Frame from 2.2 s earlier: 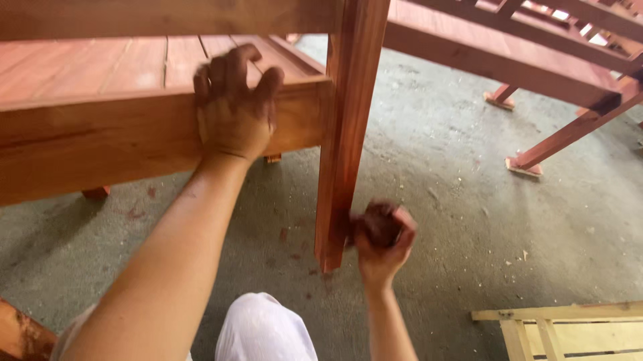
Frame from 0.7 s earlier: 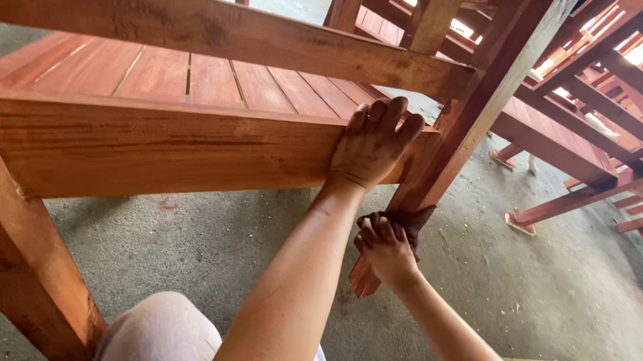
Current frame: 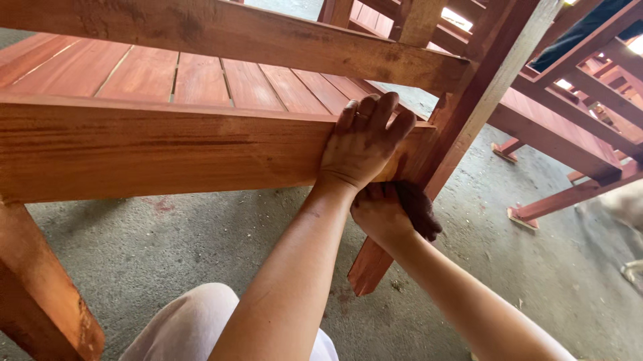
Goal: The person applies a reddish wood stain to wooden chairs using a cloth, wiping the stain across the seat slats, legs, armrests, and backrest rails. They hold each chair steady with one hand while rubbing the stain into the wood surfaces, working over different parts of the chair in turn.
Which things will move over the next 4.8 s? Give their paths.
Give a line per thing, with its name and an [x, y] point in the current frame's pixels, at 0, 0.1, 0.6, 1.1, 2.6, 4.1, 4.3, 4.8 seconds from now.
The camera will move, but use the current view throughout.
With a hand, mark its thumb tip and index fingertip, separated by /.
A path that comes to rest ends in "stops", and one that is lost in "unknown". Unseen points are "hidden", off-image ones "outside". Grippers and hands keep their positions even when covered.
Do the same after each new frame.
dark stain-soaked cloth: [414, 206] [417, 208] [405, 223] [371, 266] [364, 260] [384, 263] [371, 286] [366, 302]
red-stained slatted wooden armchair: [231, 100] [229, 100] [240, 106] [238, 110] [250, 112] [266, 124] stops
left hand: [393, 128]/[401, 112] [392, 124]/[400, 110] [391, 128]/[402, 113] [391, 120]/[402, 110] [386, 123]/[405, 112] [373, 128]/[397, 118] [365, 127]/[400, 109] [368, 126]/[392, 106]
right hand: [366, 205]/[368, 199] [368, 209]/[370, 207] [368, 236]/[357, 223] [340, 268]/[334, 260] [338, 269]/[349, 259] [359, 254]/[398, 263] [348, 277]/[389, 282] [361, 292]/[388, 286]

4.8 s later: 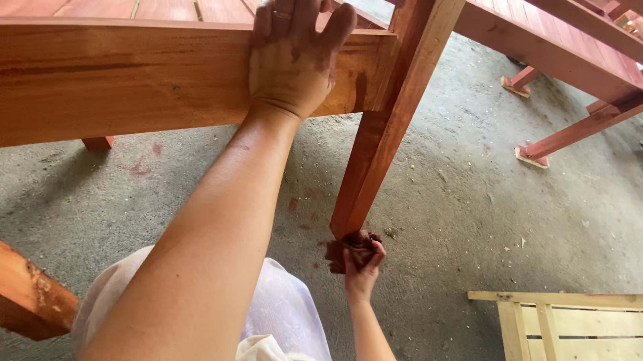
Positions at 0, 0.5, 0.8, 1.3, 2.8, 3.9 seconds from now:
dark stain-soaked cloth: [352, 250] [353, 253] [388, 246] [394, 127] [379, 136] [521, 17]
red-stained slatted wooden armchair: [191, 45] [205, 61] [182, 42] [162, 15] [160, 21] outside
left hand: [321, 43]/[344, 9] [323, 40]/[340, 22] [328, 46]/[347, 11] [346, 48]/[358, 28] [348, 39]/[368, 15] [352, 55]/[369, 29]
right hand: [347, 241]/[374, 233] [343, 247]/[370, 235] [369, 242]/[408, 235] [373, 131]/[409, 115] [341, 154]/[341, 144] [449, 61]/[483, 7]

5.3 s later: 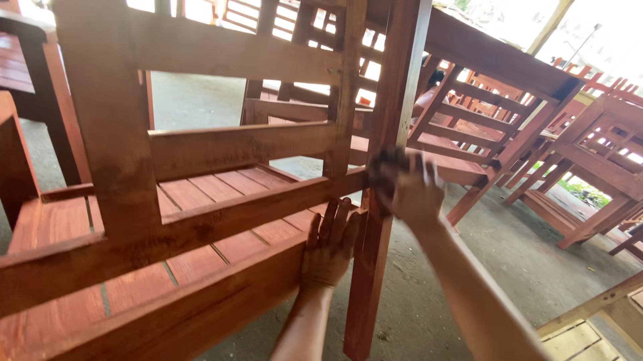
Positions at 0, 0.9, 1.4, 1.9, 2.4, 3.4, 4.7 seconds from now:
dark stain-soaked cloth: [390, 175] outside [377, 158] [377, 220] [391, 217] [379, 221] [332, 173]
red-stained slatted wooden armchair: [211, 216] [212, 201] [198, 213] [196, 214] [186, 189] [190, 183] [187, 173]
left hand: [348, 233]/[355, 211] [343, 226]/[343, 198] [333, 218]/[334, 185] [342, 217]/[340, 187] [343, 194]/[337, 162] [340, 197]/[342, 168] [264, 212]/[264, 202]
right hand: [374, 186]/[384, 166] [383, 15]/outside [367, 177]/[371, 159] [375, 241]/[367, 199] [382, 217]/[378, 180] [370, 214]/[368, 179] [325, 168]/[338, 131]

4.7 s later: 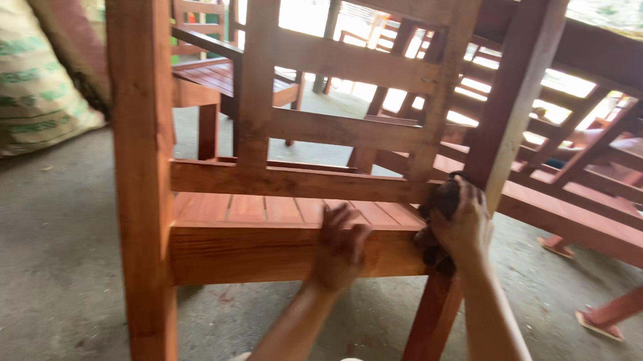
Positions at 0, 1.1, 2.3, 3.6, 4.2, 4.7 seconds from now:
dark stain-soaked cloth: [442, 219] [418, 197] [412, 185] [271, 179] [269, 173] [208, 172]
red-stained slatted wooden armchair: [306, 186] [308, 177] [309, 177] [338, 168] [333, 168] [333, 163]
left hand: [359, 236]/[361, 227] [232, 219]/[233, 215] [241, 218]/[244, 215] [285, 217]/[264, 178] [282, 209]/[293, 171] [247, 199]/[196, 150]
right hand: [435, 211]/[460, 175] [404, 192]/[428, 170] [387, 187]/[393, 171] [282, 204]/[292, 165] [331, 197]/[341, 168] [333, 199]/[342, 170]

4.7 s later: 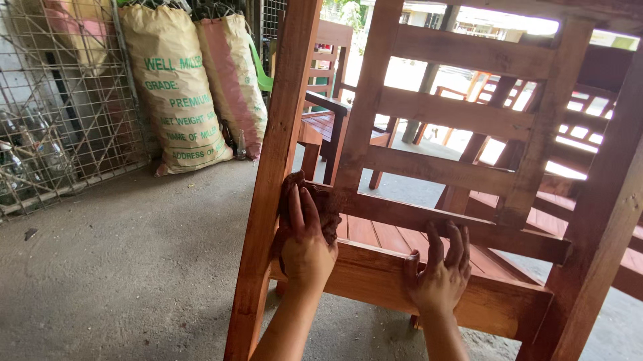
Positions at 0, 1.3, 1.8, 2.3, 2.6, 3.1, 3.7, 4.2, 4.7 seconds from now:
dark stain-soaked cloth: [306, 209] [317, 206] [310, 204] [310, 203] [354, 214] [328, 214] [369, 79] [394, 66] [376, 76]
red-stained slatted wooden armchair: [422, 216] [419, 214] [417, 214] [421, 214] [419, 214] [418, 216] [429, 183] [442, 172] [439, 181]
left hand: [334, 238]/[301, 189] [343, 218]/[308, 195] [334, 228]/[290, 186] [333, 223]/[296, 180] [373, 243]/[347, 190] [343, 218]/[322, 193] [404, 46]/[397, 43] [428, 27]/[400, 8] [354, 103]/[339, 93]
right hand: [418, 252]/[431, 224] [414, 247]/[425, 219] [412, 249]/[423, 222] [416, 248]/[425, 221] [418, 246]/[429, 219] [415, 252]/[428, 224] [412, 250]/[427, 227] [383, 91]/outside [386, 87]/[412, 13]

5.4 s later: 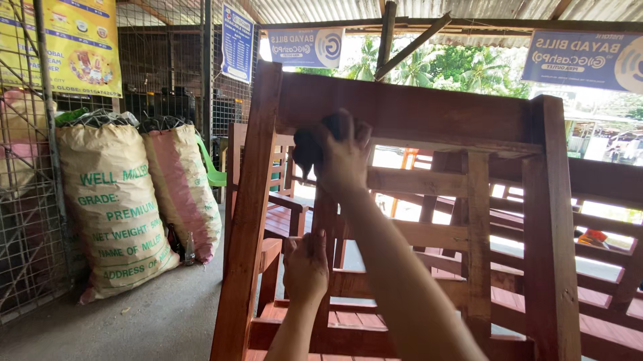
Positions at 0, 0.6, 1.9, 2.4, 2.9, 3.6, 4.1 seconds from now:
dark stain-soaked cloth: [320, 143] [449, 177] [442, 302] [436, 172] [452, 303] [450, 220] [456, 231]
red-stained slatted wooden armchair: [387, 286] [380, 294] [342, 299] [354, 298] [364, 300] [371, 294] [372, 293]
left hand: [322, 226]/[322, 242] [303, 235]/[298, 232] [284, 238]/[263, 226] [295, 237]/[275, 228] [309, 232]/[287, 224] [312, 234]/[294, 225] [310, 236]/[293, 225]
right hand: [310, 154]/[301, 117] [431, 175]/[444, 162] [423, 314]/[431, 291] [429, 160]/[441, 149] [465, 303]/[464, 301] [450, 197]/[471, 180] [451, 245]/[463, 219]

